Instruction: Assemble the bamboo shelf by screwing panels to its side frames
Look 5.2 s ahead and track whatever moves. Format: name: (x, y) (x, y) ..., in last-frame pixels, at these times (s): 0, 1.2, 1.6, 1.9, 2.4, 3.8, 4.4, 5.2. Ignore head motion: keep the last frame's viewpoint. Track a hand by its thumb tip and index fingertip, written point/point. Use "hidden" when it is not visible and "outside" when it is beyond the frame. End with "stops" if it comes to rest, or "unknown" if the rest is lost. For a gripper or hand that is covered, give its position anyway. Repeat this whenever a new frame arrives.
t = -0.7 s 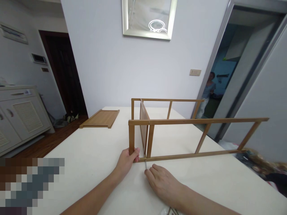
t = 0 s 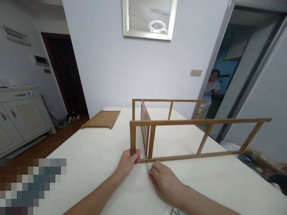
metal hex key: (148, 168) (143, 132) (141, 125) (143, 125) (143, 125) (143, 125) (142, 126) (140, 126)
left hand: (141, 148)/(139, 159) (134, 142)/(129, 154) stops
right hand: (152, 173)/(153, 179) (149, 134)/(143, 136) (151, 132)/(143, 131) (150, 131)/(144, 130) (151, 131)/(143, 129) (155, 129)/(145, 130) (147, 132)/(142, 133) (147, 134)/(142, 136)

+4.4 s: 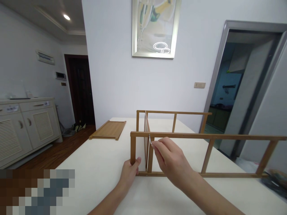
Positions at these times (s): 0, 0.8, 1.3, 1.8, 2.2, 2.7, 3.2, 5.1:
bamboo shelf frame assembly: (184, 136) (183, 135) (183, 135) (182, 135) (183, 135) (183, 134) (194, 134) (183, 129)
metal hex key: (151, 141) (149, 141) outside hidden hidden hidden hidden hidden
left hand: (141, 155)/(137, 168) (141, 156)/(136, 168) (140, 156)/(136, 169) (139, 157)/(135, 170) (139, 156)/(134, 167) (138, 160)/(133, 157) (139, 163)/(136, 157) (193, 170)/(194, 173)
right hand: (156, 147)/(151, 148) (156, 150)/(151, 151) outside (166, 214)/(167, 214) (215, 172)/(212, 165) (215, 175)/(215, 180) (205, 167)/(206, 173) (209, 179)/(210, 185)

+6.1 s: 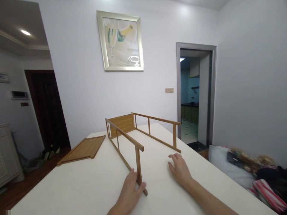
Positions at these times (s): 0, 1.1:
left hand: (144, 181)/(143, 178) (126, 178)/(127, 175)
right hand: (171, 161)/(169, 157) (174, 155)/(172, 156)

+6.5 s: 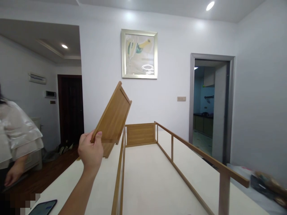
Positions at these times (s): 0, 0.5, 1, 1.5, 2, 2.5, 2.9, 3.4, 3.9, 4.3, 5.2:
bamboo shelf panel: (113, 121) (115, 98) (157, 146) (173, 139) (165, 146) (161, 159) (157, 162) (153, 160) (154, 159) (157, 159) (151, 160)
left hand: (100, 132)/(98, 129) (93, 132)/(94, 128) (124, 138)/(128, 135) (131, 141)/(132, 138) (120, 139)/(122, 137) unknown

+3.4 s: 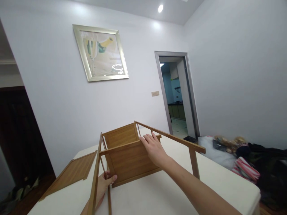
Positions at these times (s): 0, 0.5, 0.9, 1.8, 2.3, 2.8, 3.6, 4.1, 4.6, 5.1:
bamboo shelf frame assembly: (143, 133) (143, 133) (143, 133) (143, 133) (136, 131) (137, 133) (139, 131) stops
bamboo shelf panel: (132, 161) (135, 158) (138, 158) (132, 161) (128, 157) (127, 158) (128, 158) stops
left hand: (117, 174)/(114, 171) (117, 173)/(113, 172) (115, 175)/(110, 173) (113, 173)/(109, 170) (112, 174)/(109, 171) (111, 175)/(107, 172) (112, 175)/(109, 173) (113, 173)/(109, 171) stops
right hand: (151, 146)/(140, 138) (203, 159)/(200, 156) (164, 156)/(162, 154) (156, 167)/(158, 169) (153, 157)/(153, 157) (152, 158)/(154, 157) (151, 156)/(154, 155) (152, 156)/(153, 151) (153, 156)/(153, 153) (154, 161)/(154, 156)

